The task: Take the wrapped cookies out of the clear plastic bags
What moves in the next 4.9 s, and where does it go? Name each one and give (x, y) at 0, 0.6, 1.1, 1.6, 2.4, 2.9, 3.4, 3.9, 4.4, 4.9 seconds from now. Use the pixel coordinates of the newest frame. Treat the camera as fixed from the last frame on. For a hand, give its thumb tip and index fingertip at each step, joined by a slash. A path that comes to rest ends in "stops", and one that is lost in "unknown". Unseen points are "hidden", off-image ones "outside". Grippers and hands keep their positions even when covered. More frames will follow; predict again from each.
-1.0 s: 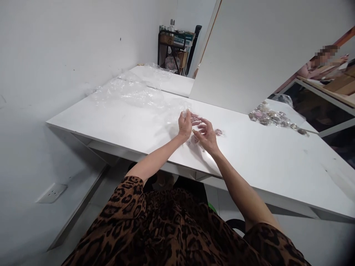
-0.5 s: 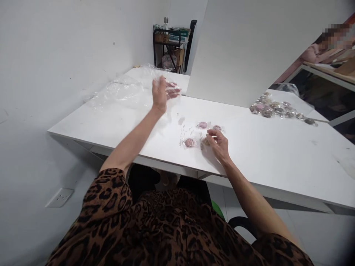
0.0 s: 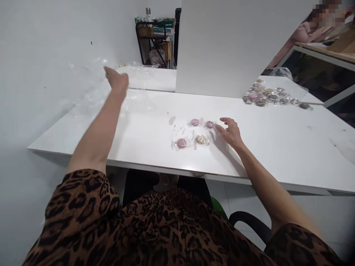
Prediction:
clear plastic bag: (118, 91) (100, 93) hidden hidden hidden hidden hidden hidden hidden hidden
wrapped pink cookie: (210, 125) (220, 126) (203, 139) hidden hidden hidden hidden hidden hidden hidden
wrapped pale yellow cookie: (201, 139) (201, 139) (197, 141) (203, 140) (215, 130) (247, 126) hidden hidden hidden hidden
clear plastic bag: hidden hidden hidden (165, 96) (165, 96) (165, 96) (165, 96) (165, 96) (162, 102) (190, 92)
right hand: (213, 125)/(217, 121) (211, 127)/(220, 128) (196, 145)/(203, 141) (206, 144)/(210, 139) (207, 127)/(213, 127) (248, 117)/(251, 119) unknown

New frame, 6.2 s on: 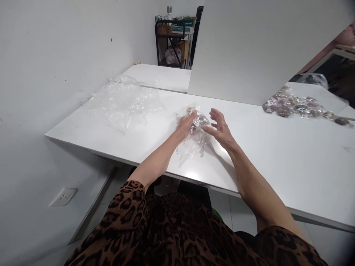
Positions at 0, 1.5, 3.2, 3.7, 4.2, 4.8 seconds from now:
clear plastic bag: (195, 129) (204, 131) (204, 142) (210, 142) (206, 140) (197, 140)
left hand: (199, 108)/(198, 116) (201, 128)/(198, 122) (204, 118)/(201, 116) (205, 122)/(201, 118) (215, 121)/(215, 125) (194, 109)/(193, 110)
right hand: (201, 128)/(208, 111) (228, 111)/(234, 115) unknown

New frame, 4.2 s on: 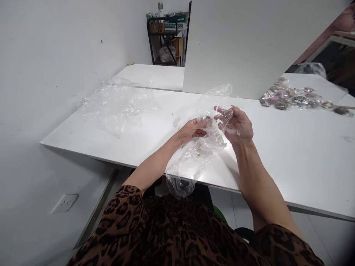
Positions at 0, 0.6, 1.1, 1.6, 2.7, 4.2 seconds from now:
clear plastic bag: (202, 139) (193, 139) (195, 142) (199, 149) (184, 146) (190, 131)
left hand: (210, 119)/(211, 123) (189, 108)/(187, 109) (191, 111)/(193, 113) (210, 114)/(211, 117) (203, 121)/(203, 114) (191, 84)/(200, 85)
right hand: (231, 103)/(230, 113) (206, 115)/(209, 118) (229, 112)/(228, 120) (211, 107)/(217, 111) (207, 128)/(202, 126) (232, 119)/(217, 117)

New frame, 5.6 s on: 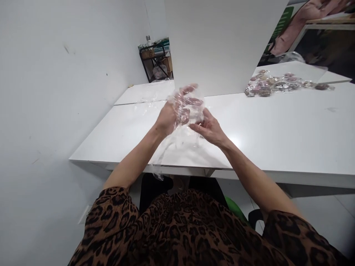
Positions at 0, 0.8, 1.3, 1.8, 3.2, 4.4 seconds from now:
clear plastic bag: (182, 118) (118, 92) (105, 112) stops
clear plastic bag: (170, 100) (170, 100) (170, 102) hidden (184, 124) (174, 125)
left hand: (188, 93)/(194, 88) (108, 96)/(107, 96) (144, 118)/(137, 112) (147, 119)/(144, 109) (184, 125)/(178, 113) (156, 114)/(158, 118)
right hand: (190, 125)/(195, 111) (194, 110)/(196, 107) (171, 108)/(174, 102) unknown

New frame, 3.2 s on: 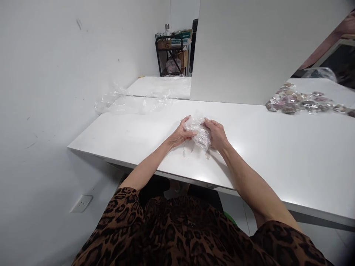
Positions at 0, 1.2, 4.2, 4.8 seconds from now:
clear plastic bag: (198, 132) (187, 130) (231, 53) (222, 119)
wrapped dark brown cookie: hidden (173, 124) (196, 144) (196, 144)
left hand: (197, 133)/(191, 116) (167, 113)/(168, 119) outside (220, 108)/(211, 110)
right hand: (203, 118)/(204, 126) (215, 114)/(210, 120) (237, 102)/(227, 100) (221, 119)/(220, 118)

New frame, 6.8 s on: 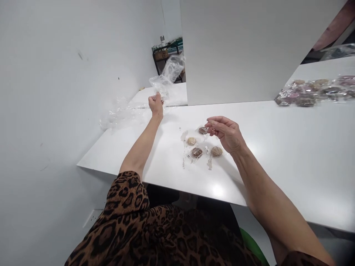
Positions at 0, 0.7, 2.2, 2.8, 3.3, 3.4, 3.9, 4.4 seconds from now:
clear plastic bag: (168, 78) (201, 121) (184, 148) (189, 150) (202, 152) (203, 149) (197, 138) (216, 122)
left hand: (158, 91)/(156, 98) (187, 123)/(202, 127) (187, 123)/(193, 126) (188, 122)/(195, 125) (176, 107)/(185, 109) (178, 104)/(189, 104) (165, 83)/(177, 80) (187, 58)/(206, 48)
right hand: (210, 122)/(209, 121) (211, 124)/(217, 120) (188, 141)/(187, 141) (196, 127)/(199, 124) (207, 121)/(204, 126) (208, 121)/(205, 128) (213, 124)/(203, 127) (198, 126)/(189, 133)

